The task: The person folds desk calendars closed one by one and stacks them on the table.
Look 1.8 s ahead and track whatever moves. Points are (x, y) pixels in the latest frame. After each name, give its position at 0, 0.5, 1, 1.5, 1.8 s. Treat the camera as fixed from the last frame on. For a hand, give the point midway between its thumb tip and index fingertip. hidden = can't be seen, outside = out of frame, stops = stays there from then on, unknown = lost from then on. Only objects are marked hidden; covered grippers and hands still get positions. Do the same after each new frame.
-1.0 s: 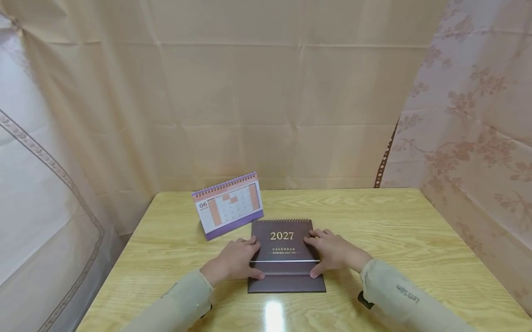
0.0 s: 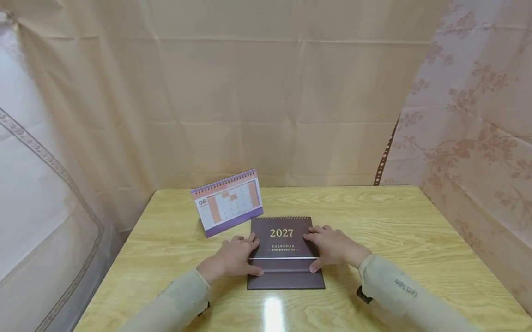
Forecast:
left hand: (262, 256) (242, 238) (201, 195) (192, 188) (199, 191)
right hand: (308, 252) (297, 222) (275, 188) (260, 169) (255, 169)

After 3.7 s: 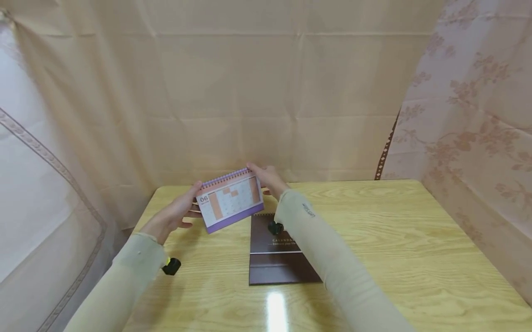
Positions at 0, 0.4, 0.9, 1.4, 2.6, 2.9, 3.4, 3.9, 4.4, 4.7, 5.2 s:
left hand: (205, 193) (205, 193) (204, 192) (201, 189) (206, 189) (206, 188) (205, 187) (196, 179) (199, 179) (199, 179) (189, 182)

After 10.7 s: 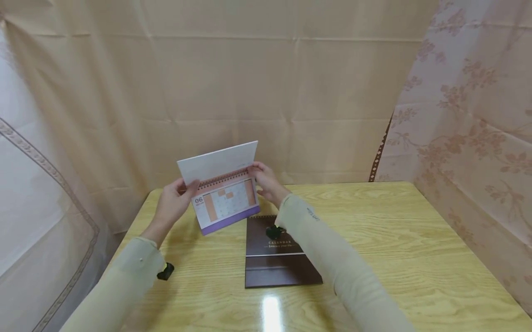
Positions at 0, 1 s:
left hand: (199, 181) (186, 178)

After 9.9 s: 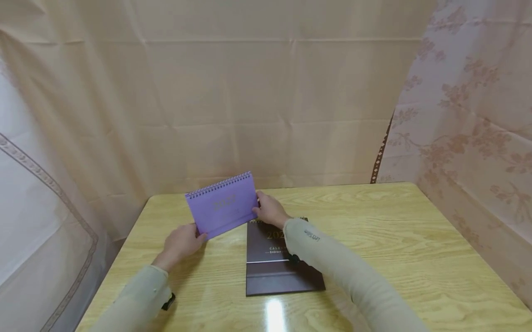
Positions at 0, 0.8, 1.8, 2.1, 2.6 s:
purple desk calendar: (224, 206) (223, 204) (231, 192) (242, 191) (262, 195)
left hand: (206, 235) (204, 235) (211, 228) (220, 226) (237, 228)
right hand: (254, 204) (254, 202) (268, 191) (280, 196) (302, 205)

